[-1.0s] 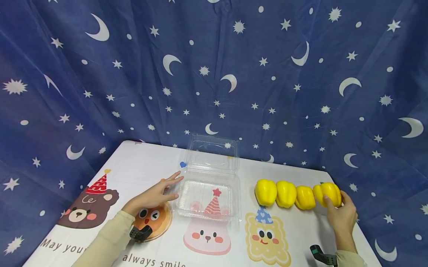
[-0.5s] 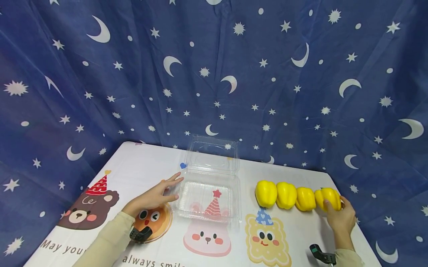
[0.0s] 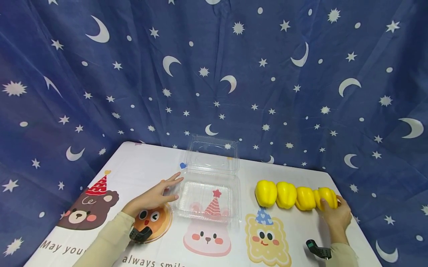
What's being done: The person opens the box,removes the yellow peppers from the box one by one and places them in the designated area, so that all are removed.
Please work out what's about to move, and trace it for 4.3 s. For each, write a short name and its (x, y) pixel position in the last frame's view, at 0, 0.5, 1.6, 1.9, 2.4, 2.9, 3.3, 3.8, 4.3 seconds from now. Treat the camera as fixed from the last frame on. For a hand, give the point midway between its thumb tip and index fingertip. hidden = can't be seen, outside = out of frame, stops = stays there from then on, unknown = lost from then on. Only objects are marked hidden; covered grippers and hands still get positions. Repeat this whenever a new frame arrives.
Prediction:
right hand: (332, 197) (330, 197) (329, 197) (329, 197) (331, 195) (322, 190) (312, 189) (303, 189) (292, 190)

